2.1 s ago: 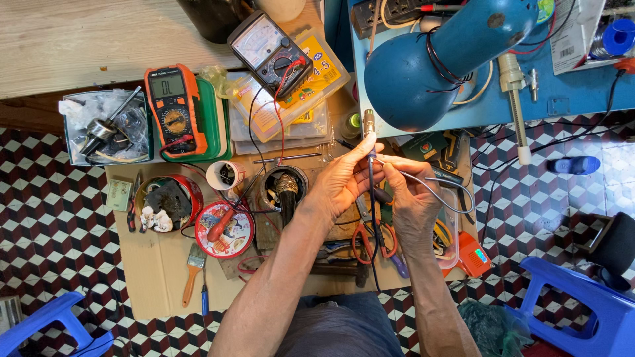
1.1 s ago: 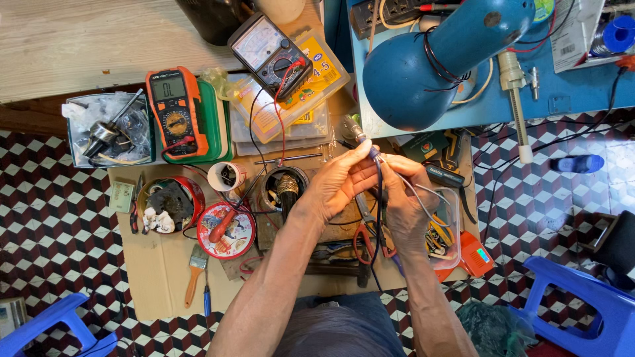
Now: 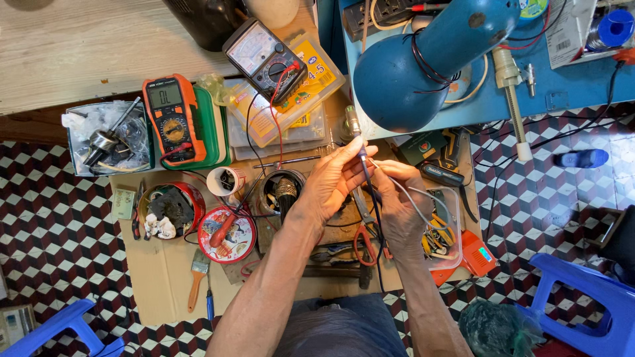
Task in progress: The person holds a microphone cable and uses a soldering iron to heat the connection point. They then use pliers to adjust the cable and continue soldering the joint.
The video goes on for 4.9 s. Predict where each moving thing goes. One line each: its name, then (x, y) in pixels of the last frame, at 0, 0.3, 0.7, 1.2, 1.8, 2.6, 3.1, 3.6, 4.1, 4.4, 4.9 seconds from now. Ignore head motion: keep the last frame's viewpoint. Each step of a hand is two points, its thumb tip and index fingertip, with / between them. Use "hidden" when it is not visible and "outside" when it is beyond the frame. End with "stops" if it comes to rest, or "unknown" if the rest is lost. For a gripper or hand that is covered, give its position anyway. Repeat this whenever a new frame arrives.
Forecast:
looped gray metal wire tool: (415, 198) (420, 196) (416, 194) (419, 194) (416, 192) (402, 195) (417, 190) (416, 192) (422, 189) (424, 188) (427, 185)
left hand: (353, 142)/(365, 145) (353, 142)/(371, 143) (355, 142)/(375, 146) (354, 140)/(368, 140) (354, 142)/(368, 139) (352, 138)/(361, 133) (353, 139)/(364, 137) (349, 142)/(364, 132) stops
right hand: (379, 175)/(382, 168) (381, 174)/(385, 168) (376, 168)/(377, 164) (380, 170)/(383, 164) (377, 170)/(380, 166) (371, 170)/(374, 164) (375, 167)/(379, 161) (380, 169)/(385, 165) (383, 166)/(386, 161) (385, 167)/(390, 160) (389, 166)/(391, 163)

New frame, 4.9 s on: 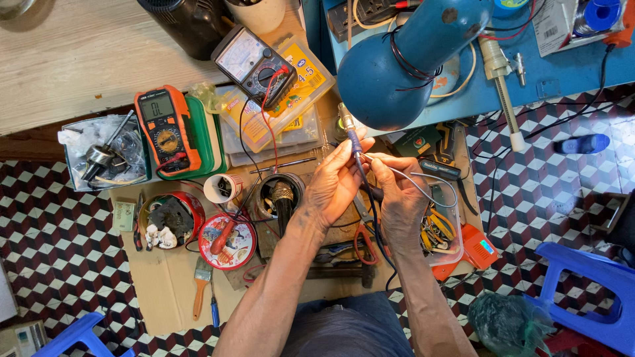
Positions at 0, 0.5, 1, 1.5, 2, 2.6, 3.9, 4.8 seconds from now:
black microphone cable with metal and blue connector: (357, 155) (362, 152) (366, 151) (366, 149) (369, 147) (367, 148) stops
looped gray metal wire tool: (419, 182) (410, 189) (424, 180) (412, 189) (409, 188) (399, 202) (420, 184) (423, 185)
left hand: (345, 143)/(360, 132) (354, 142)/(367, 142) (361, 152)/(372, 138) (353, 136)/(371, 138) (357, 137)/(376, 132) (357, 139)/(373, 137) (352, 140)/(363, 136) (352, 143)/(366, 137)

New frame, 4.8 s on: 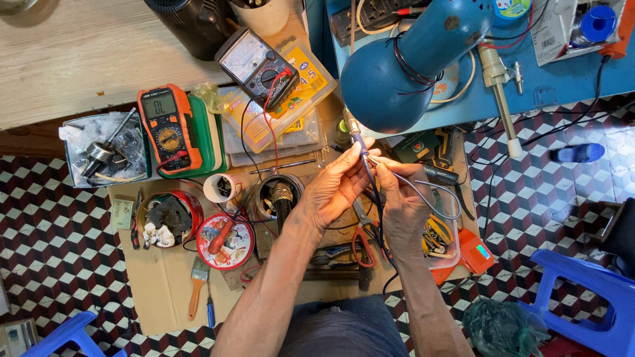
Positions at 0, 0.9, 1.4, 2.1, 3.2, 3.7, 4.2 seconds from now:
black microphone cable with metal and blue connector: (364, 155) (359, 152) (360, 159) (352, 182) (379, 197) (373, 199) (371, 191)
looped gray metal wire tool: (423, 189) (387, 211) (408, 208) (403, 227) (503, 277) (450, 198) (433, 185)
left hand: (353, 147)/(368, 142) (357, 149)/(364, 147) (350, 152)/(360, 149) (335, 177)/(347, 159) (379, 209)/(379, 205) (376, 206)/(376, 199) (372, 200)/(372, 192)
right hand: (382, 171)/(385, 166) (362, 173)/(365, 167) (375, 180)/(378, 177) (376, 207)/(365, 204) (484, 237)/(452, 212) (406, 201)/(407, 193) (390, 189)/(390, 184)

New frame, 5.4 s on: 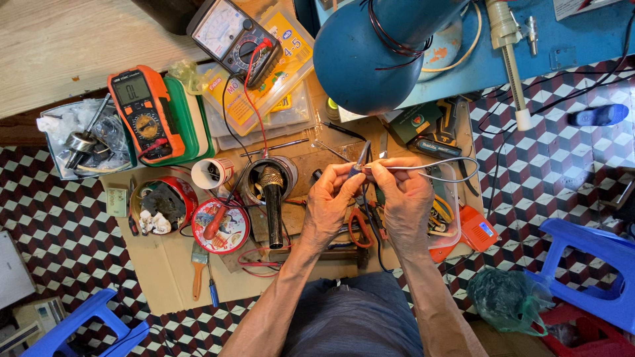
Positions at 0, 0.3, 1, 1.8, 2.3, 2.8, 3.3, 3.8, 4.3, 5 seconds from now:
looped gray metal wire tool: (432, 169) (430, 170) (433, 167) (435, 176) (434, 169) (433, 175) (436, 184) (435, 187) (432, 189) (433, 172)

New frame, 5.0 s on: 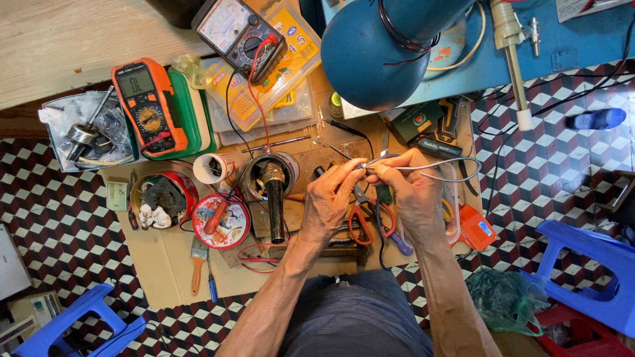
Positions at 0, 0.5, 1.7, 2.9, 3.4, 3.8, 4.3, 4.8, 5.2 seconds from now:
looped gray metal wire tool: (436, 169) (434, 167) (436, 175) (431, 153) (437, 157) (436, 162) stops
left hand: (358, 173)/(361, 159) (362, 174)/(362, 158) (358, 169)/(367, 163) (361, 175)/(373, 175) (364, 176)/(369, 168) (364, 179)/(368, 169) (363, 178)/(368, 169) (365, 184)/(365, 171) (360, 181)/(365, 170)
right hand: (383, 167)/(387, 169) (381, 163)/(382, 163) (384, 163)/(387, 162) (388, 165)/(385, 164) (396, 159)/(395, 159) (393, 165)/(392, 163) (389, 166)/(390, 164) (385, 171)/(383, 169) (386, 170)/(384, 169)

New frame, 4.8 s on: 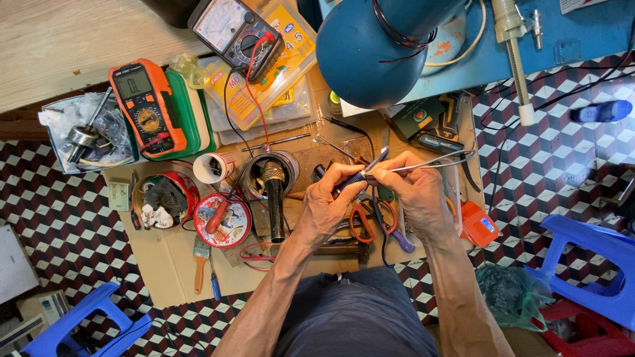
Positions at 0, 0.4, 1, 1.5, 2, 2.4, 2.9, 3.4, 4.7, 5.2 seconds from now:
black microphone cable with metal and blue connector: (362, 175) (362, 171) (359, 171) (323, 150) (334, 173) (338, 176) (326, 166) (336, 167) (349, 185) (349, 187)
green-handled knife: hidden hidden hidden (385, 170) (385, 170) (385, 170) (379, 157) (394, 180) (375, 224) (374, 226)
left hand: (361, 185)/(361, 172) (357, 182)/(362, 171) (354, 181)/(361, 173) (317, 161)/(324, 154) (333, 184)/(330, 170) (334, 190)/(330, 174) (320, 176)/(328, 170) (332, 178)/(333, 171) (346, 193)/(343, 179) (344, 195)/(340, 182)
right hand: (381, 172)/(379, 170) (382, 171)/(380, 170) (379, 170)/(380, 169) (341, 238)/(342, 232) (374, 198)/(379, 192) (391, 145)/(398, 143) (379, 154)/(389, 146) (411, 180)/(396, 157) (360, 213)/(355, 182) (358, 212)/(354, 183)

